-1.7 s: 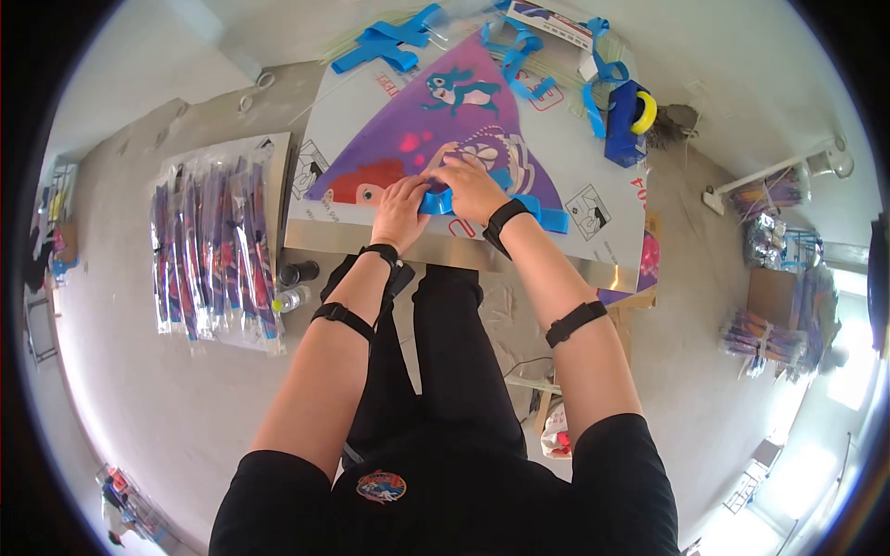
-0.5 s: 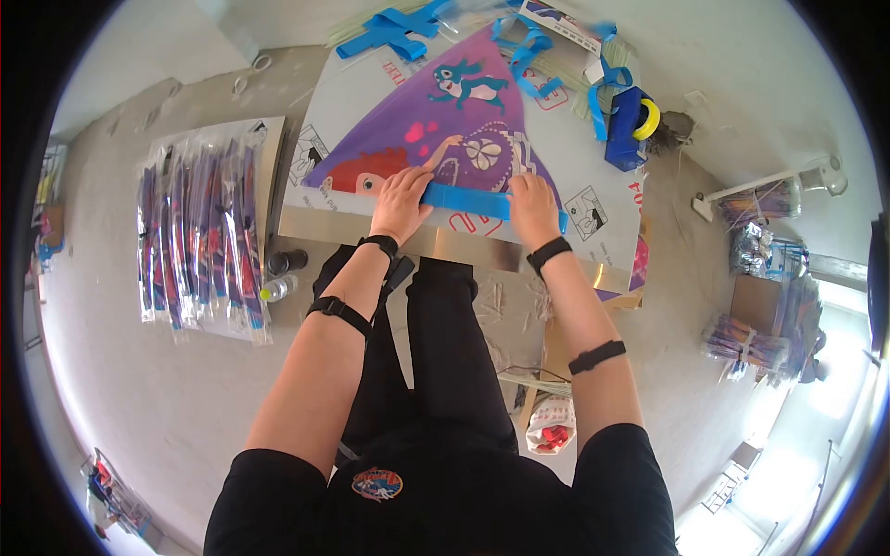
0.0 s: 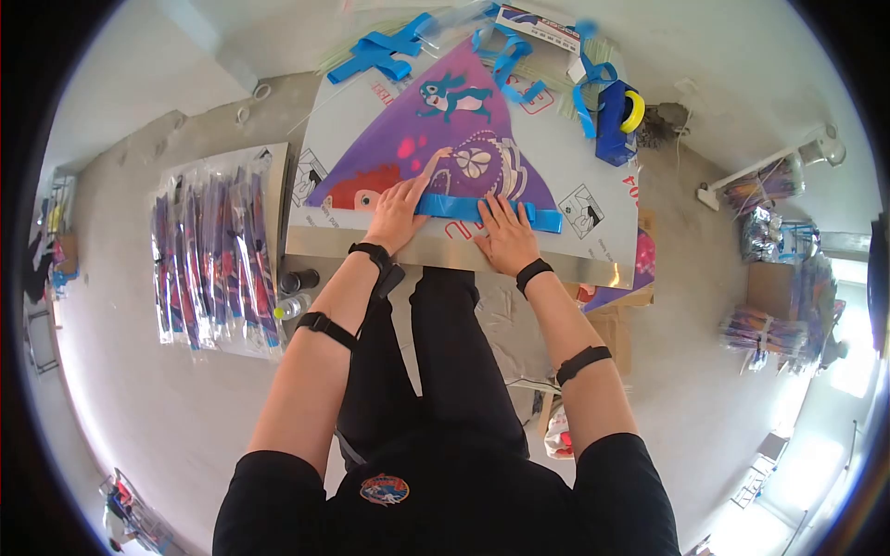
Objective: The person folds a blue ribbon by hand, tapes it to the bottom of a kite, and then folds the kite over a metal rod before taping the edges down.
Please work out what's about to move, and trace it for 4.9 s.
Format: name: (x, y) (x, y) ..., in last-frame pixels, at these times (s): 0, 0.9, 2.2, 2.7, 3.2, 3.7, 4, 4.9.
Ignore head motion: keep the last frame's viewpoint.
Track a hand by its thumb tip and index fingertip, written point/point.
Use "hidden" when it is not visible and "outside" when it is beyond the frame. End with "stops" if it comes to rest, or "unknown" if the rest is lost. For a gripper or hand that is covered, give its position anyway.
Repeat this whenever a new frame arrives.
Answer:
purple triangular cartoon kite: (445, 142) (447, 137) (437, 173) (441, 173) (445, 176) (445, 189) stops
folded blue ribbon: (484, 211) (489, 207) (552, 236) stops
left hand: (422, 212)/(424, 178) (423, 214)/(429, 202) (424, 214)/(421, 208) (428, 217)/(440, 190) stops
right hand: (478, 237)/(484, 203) (504, 220)/(500, 207) (503, 221)/(509, 218) (486, 232)/(495, 213) (506, 241)/(528, 216) (524, 380)/(524, 371) (508, 389)/(513, 381) (537, 400)/(534, 400)

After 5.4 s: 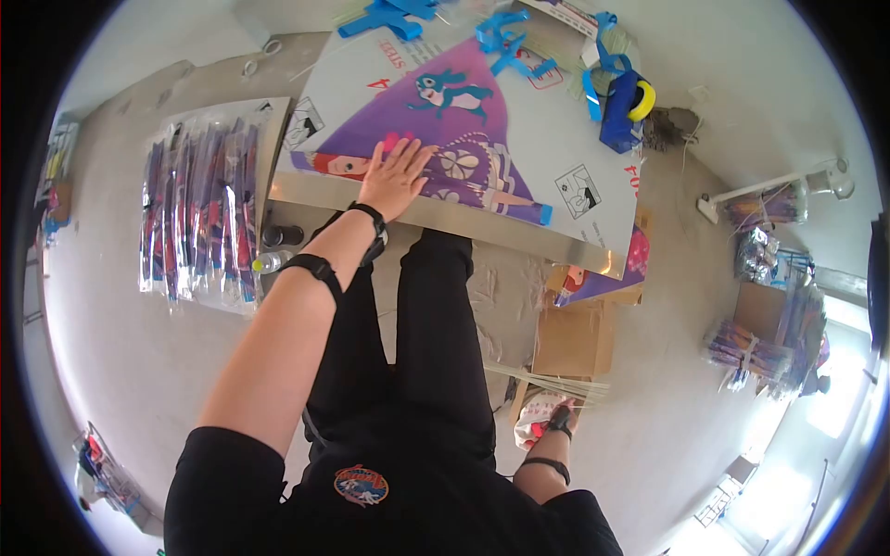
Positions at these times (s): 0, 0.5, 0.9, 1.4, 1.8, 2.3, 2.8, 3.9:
thin pale rod: hidden hidden (431, 191) (432, 187) (426, 181) (417, 176) (416, 178) (424, 190)
left hand: (422, 177)/(432, 146) (416, 190)/(418, 182) (412, 201)/(417, 192) (410, 194)/(421, 176) (409, 194)/(422, 176) (409, 186)/(423, 176) (412, 171)/(418, 150) (408, 173)/(414, 145)
right hand: (570, 394)/(573, 387) (594, 309)/(596, 301) (554, 232)/(546, 226) (553, 221)/(545, 214) (552, 217)/(547, 208) (503, 220)/(498, 202) (506, 222)/(498, 202) (631, 154)/(634, 155)

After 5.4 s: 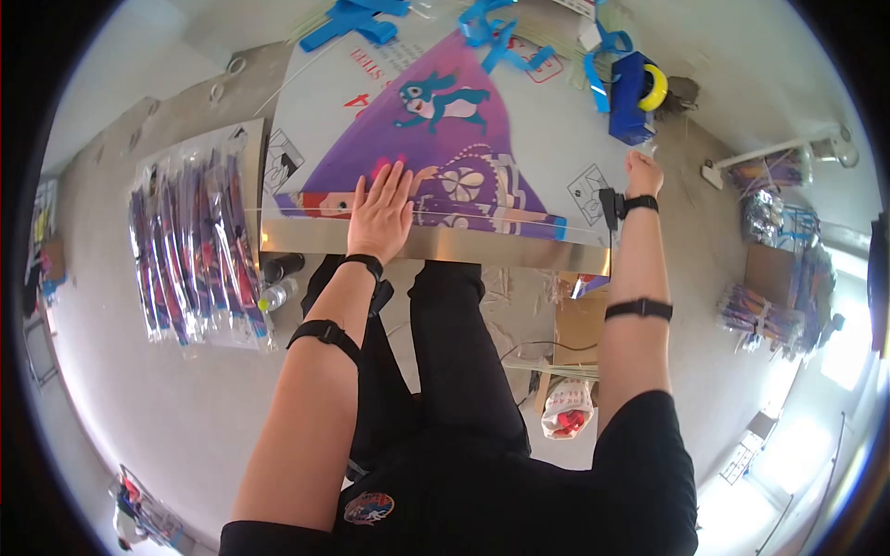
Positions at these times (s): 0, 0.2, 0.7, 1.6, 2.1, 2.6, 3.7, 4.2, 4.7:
piece of clear tape: (647, 147) (602, 156) (436, 205) (432, 206) (437, 205) (434, 210) (436, 209) hidden hidden
right hand: (626, 150)/(625, 151) (547, 174)/(541, 172) (437, 211)/(446, 198) (441, 204)/(452, 195) (433, 206)/(457, 200) (432, 213)/(458, 199) (431, 216)/(457, 200) (417, 91)/(416, 85) (421, 68)/(415, 69)

